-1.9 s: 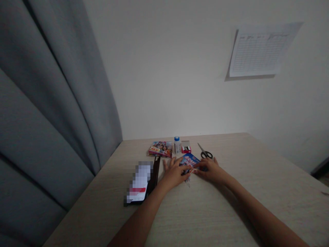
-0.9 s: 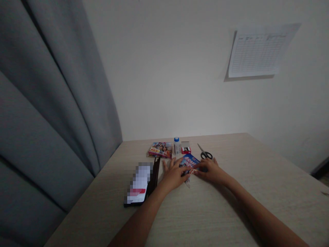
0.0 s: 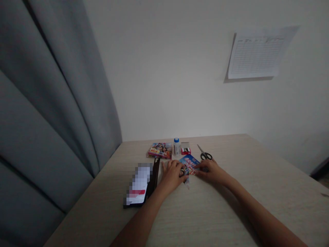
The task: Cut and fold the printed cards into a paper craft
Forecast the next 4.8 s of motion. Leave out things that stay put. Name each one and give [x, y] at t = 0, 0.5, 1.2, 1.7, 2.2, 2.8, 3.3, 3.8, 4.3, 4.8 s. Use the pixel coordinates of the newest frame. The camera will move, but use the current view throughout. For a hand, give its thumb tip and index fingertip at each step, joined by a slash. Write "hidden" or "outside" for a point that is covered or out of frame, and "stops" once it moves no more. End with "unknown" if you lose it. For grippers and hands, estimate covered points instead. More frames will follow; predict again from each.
colorful printed card pinwheel: [188, 167] [192, 173] stops
left hand: [188, 177]/[185, 168] [182, 180]/[186, 170] [181, 173]/[184, 166] [182, 171]/[183, 165] [183, 173]/[184, 166] [184, 173]/[183, 166] [184, 173]/[183, 166] [182, 173]/[182, 167] [179, 172]/[180, 167] [175, 171]/[176, 165]
right hand: [195, 173]/[195, 169] [200, 169]/[193, 166] [197, 176]/[193, 171] [195, 177]/[190, 174] [196, 173]/[191, 172] [194, 173]/[193, 172] [194, 176]/[189, 174] [196, 168]/[190, 167] [191, 157]/[185, 153] [184, 153]/[174, 148]

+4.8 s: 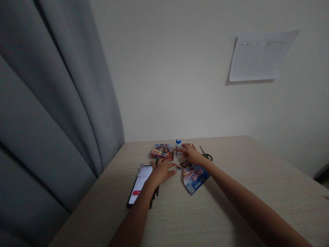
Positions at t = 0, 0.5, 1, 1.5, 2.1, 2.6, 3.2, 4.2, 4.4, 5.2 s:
clear glue bottle with blue cap: [179, 148] [180, 147] [196, 148] [201, 153] [205, 154] [201, 156] [196, 159] stops
left hand: [177, 171]/[178, 166] [177, 172]/[178, 166] [182, 171]/[183, 166] [186, 175]/[186, 169] stops
right hand: [186, 154]/[176, 149] [189, 152]/[177, 147] [201, 152]/[193, 145] [205, 156]/[201, 145] [200, 157]/[202, 156] [198, 159]/[200, 159] [194, 163]/[197, 164] [193, 164]/[194, 162] stops

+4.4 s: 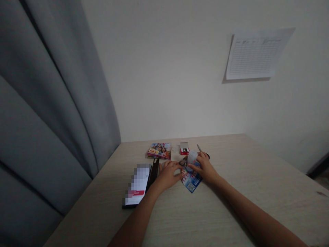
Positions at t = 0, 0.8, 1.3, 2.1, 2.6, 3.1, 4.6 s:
clear glue bottle with blue cap: [191, 160] [191, 160] [200, 151] [196, 152] [201, 151] [200, 152] [178, 147]
right hand: [189, 165]/[190, 161] [189, 165]/[189, 160] [197, 154]/[196, 154] [199, 154]/[196, 147] [200, 154]/[207, 149] [199, 155]/[200, 149] [177, 149]/[177, 144]

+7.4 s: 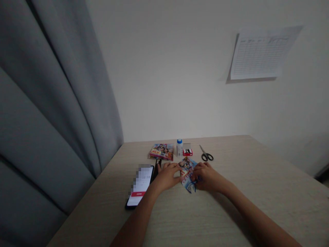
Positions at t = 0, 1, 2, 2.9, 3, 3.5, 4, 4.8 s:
right hand: [198, 186]/[193, 183] [193, 176]/[192, 177] [194, 170]/[193, 171] [195, 171]/[194, 173] [194, 171]/[194, 173] [194, 171]/[194, 173] [194, 175]/[190, 173] [194, 175]/[191, 174]

